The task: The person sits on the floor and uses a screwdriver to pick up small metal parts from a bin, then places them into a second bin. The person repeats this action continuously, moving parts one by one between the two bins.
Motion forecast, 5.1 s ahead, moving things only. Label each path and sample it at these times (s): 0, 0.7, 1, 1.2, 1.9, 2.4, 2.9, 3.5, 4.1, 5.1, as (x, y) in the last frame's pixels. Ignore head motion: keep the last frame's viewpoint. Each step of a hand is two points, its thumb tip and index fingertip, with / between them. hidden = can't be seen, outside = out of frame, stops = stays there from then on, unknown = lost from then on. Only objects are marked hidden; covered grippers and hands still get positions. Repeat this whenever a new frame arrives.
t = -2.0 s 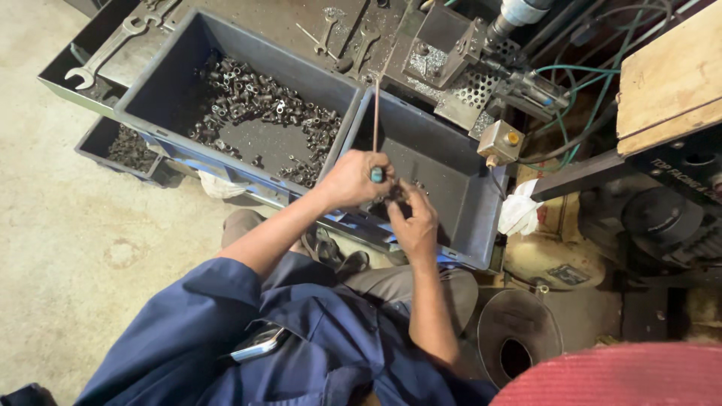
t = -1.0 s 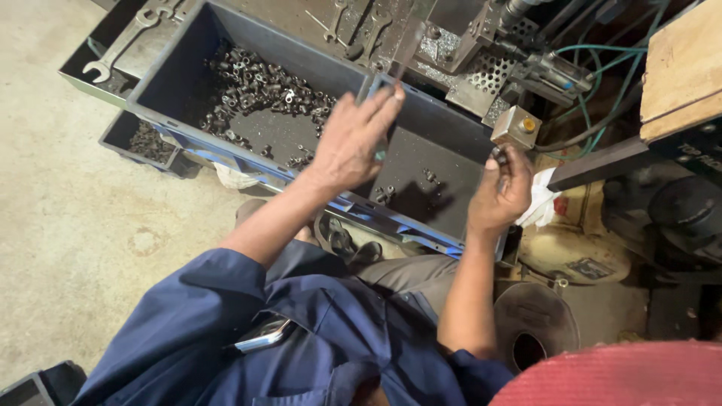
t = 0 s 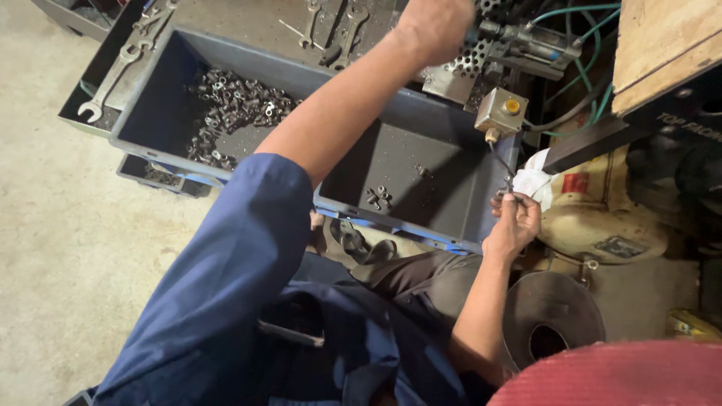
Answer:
screwdriver with teal handle: (470, 35) (381, 181) (379, 176) (378, 175) (369, 182) (282, 87) (301, 92) (337, 147) (362, 156) (359, 175)
small metal eye fitting: (509, 188) (467, 90) (468, 38) (467, 28) hidden hidden hidden hidden hidden hidden
small metal eye fitting: hidden hidden hidden hidden hidden hidden hidden hidden (462, 184) (504, 194)
left hand: (453, 32)/(454, 24) (362, 210)/(372, 185) (363, 211)/(373, 176) (364, 212)/(373, 176) (359, 200)/(370, 176) (285, 112)/(288, 95) (297, 118)/(302, 114) (338, 157)/(341, 139) (356, 207)/(371, 170) (347, 199)/(358, 166)
right hand: (508, 196)/(514, 195) (476, 91)/(477, 84) (478, 25)/(481, 27) (476, 13)/(481, 12) (487, 112)/(509, 92) (447, 193)/(479, 169) (447, 200)/(462, 187) (413, 188)/(423, 171) (474, 185)/(475, 173) (496, 197)/(512, 191)

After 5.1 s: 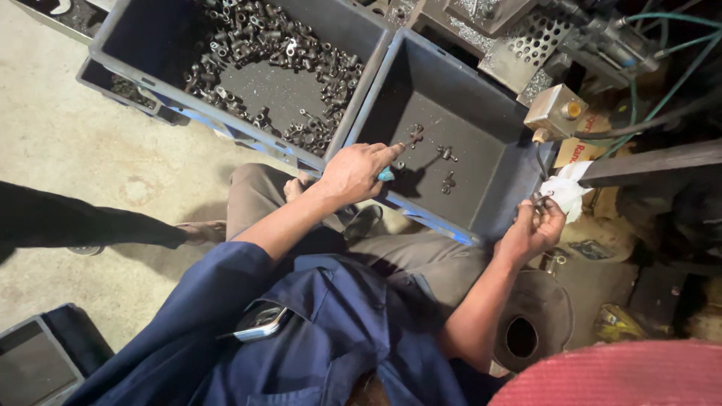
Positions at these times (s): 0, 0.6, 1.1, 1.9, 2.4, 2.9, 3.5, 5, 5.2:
screwdriver with teal handle: (399, 156) (435, 86) (430, 88) (424, 91) (416, 115) stops
small metal eye fitting: (538, 201) (533, 201) (530, 198) (534, 192) (549, 35) hidden hidden hidden hidden
left hand: (379, 179)/(400, 145) (435, 93)/(448, 74) unknown
right hand: (528, 203)/(546, 199) (533, 210)/(538, 207) (527, 208)/(536, 205) (530, 203)/(536, 199) (563, 32)/(563, 26) (543, 15)/(556, 5) (551, 6)/outside (563, 115)/(577, 102) (559, 112)/(575, 99)

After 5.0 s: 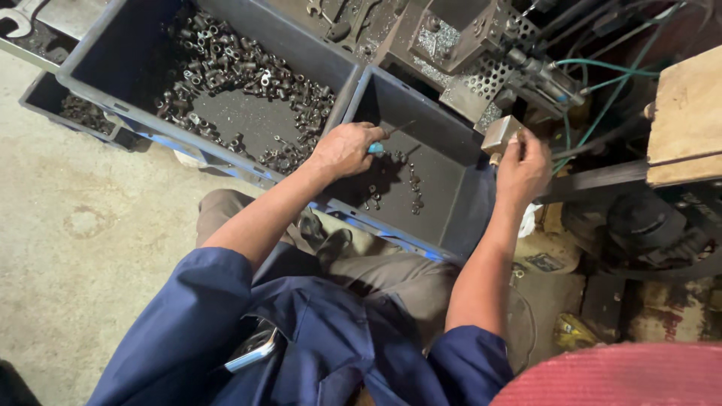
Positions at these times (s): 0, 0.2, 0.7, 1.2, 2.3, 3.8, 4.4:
screwdriver with teal handle: (387, 136) (387, 137) (385, 135) (269, 81) (314, 93) (322, 89) (279, 57)
left hand: (368, 156)/(384, 137) (369, 155)/(383, 138) (367, 153)/(383, 137) (289, 72)/(287, 57) (301, 110)/(291, 114) (309, 107)/(301, 113) (310, 99)/(308, 91)
right hand: (514, 142)/(524, 130) (510, 139)/(522, 128) (574, 182)/(580, 156) (479, 213)/(505, 197) (439, 214)/(449, 204) (499, 236)/(486, 210) (441, 214)/(445, 203)

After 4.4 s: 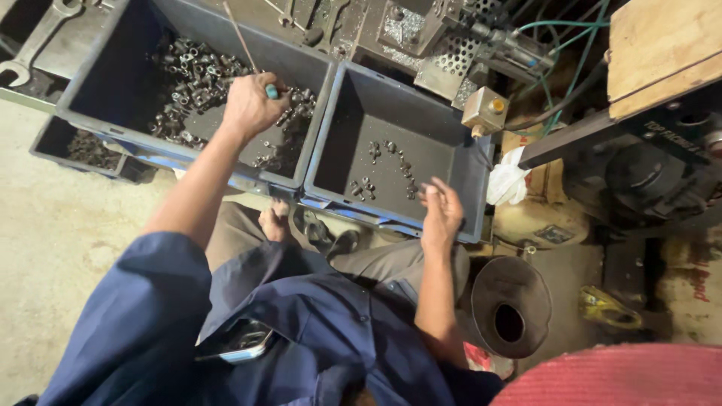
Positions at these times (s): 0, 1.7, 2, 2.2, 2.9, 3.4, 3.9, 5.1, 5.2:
screwdriver with teal handle: (253, 62) hidden hidden (411, 59) (368, 125) (367, 123) stops
small metal eye fitting: hidden (467, 187) (461, 186) (460, 185) (463, 37) hidden hidden hidden hidden
right hand: (431, 191)/(434, 180) (465, 198)/(473, 192) (465, 198)/(469, 192) (467, 193)/(471, 190) (473, 29)/(472, 30) (462, 27)/(469, 15) (463, 30)/(468, 17) (474, 13)/(473, 15) (473, 11)/(473, 13)

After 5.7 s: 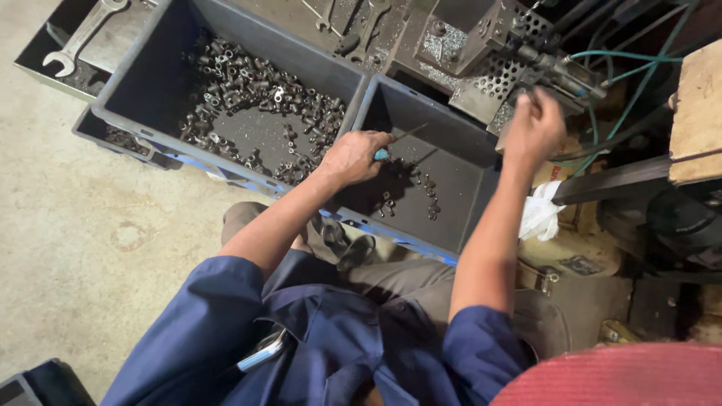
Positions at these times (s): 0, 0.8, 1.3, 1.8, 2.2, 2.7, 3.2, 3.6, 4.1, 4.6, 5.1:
screwdriver with teal handle: (396, 141) (392, 143) (338, 112) hidden hidden hidden (367, 138) (409, 184) (474, 89) (506, 38) (397, 150)
small metal eye fitting: hidden hidden hidden hidden hidden hidden (374, 170) (435, 214) (513, 215) (506, 211) (492, 153)
left hand: (379, 160)/(391, 139) (380, 161)/(393, 143) (336, 132)/(339, 120) (310, 155)/(310, 151) (308, 154)/(308, 153) (308, 147)/(305, 149) (367, 181)/(363, 166) (387, 215)/(404, 183) (460, 99)/(466, 84) (494, 48)/(490, 43) (384, 159)/(394, 146)
right hand: (524, 95)/(535, 85) (378, 260)/(392, 243) outside outside outside/(458, 363) (442, 206)/(457, 185) (409, 214)/(420, 191) (452, 216)/(451, 209) (509, 225)/(518, 225) (505, 224)/(511, 221) (497, 164)/(500, 156)

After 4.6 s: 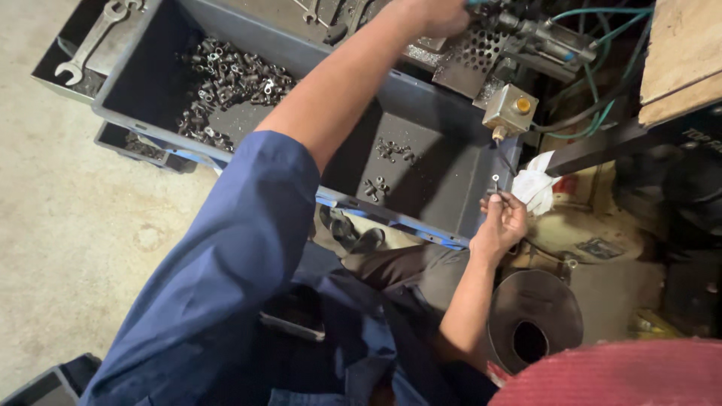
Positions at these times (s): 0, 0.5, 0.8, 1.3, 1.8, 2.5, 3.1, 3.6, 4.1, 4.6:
screwdriver with teal handle: (476, 3) (378, 128) (376, 125) (376, 123) (375, 122) (375, 119) (303, 71) (308, 83) (311, 88) (317, 100)
small metal eye fitting: (495, 185) (475, 125) (475, 41) hidden hidden hidden hidden hidden hidden hidden
left hand: (464, 16)/(461, 11) (365, 138)/(375, 124) (363, 140)/(373, 123) (361, 138)/(371, 124) (361, 137)/(371, 124) (363, 135)/(374, 115) (297, 99)/(301, 93) (304, 122)/(302, 119) (304, 115)/(309, 117) (321, 131)/(326, 114)
right hand: (495, 198)/(501, 194) (480, 136)/(483, 128) (484, 34)/(488, 33) (497, 8)/(496, 9) (489, 19)/(488, 16) (490, 121)/(522, 98) (446, 201)/(460, 175) (430, 199)/(438, 181) (436, 194)/(443, 186) (407, 188)/(422, 167)

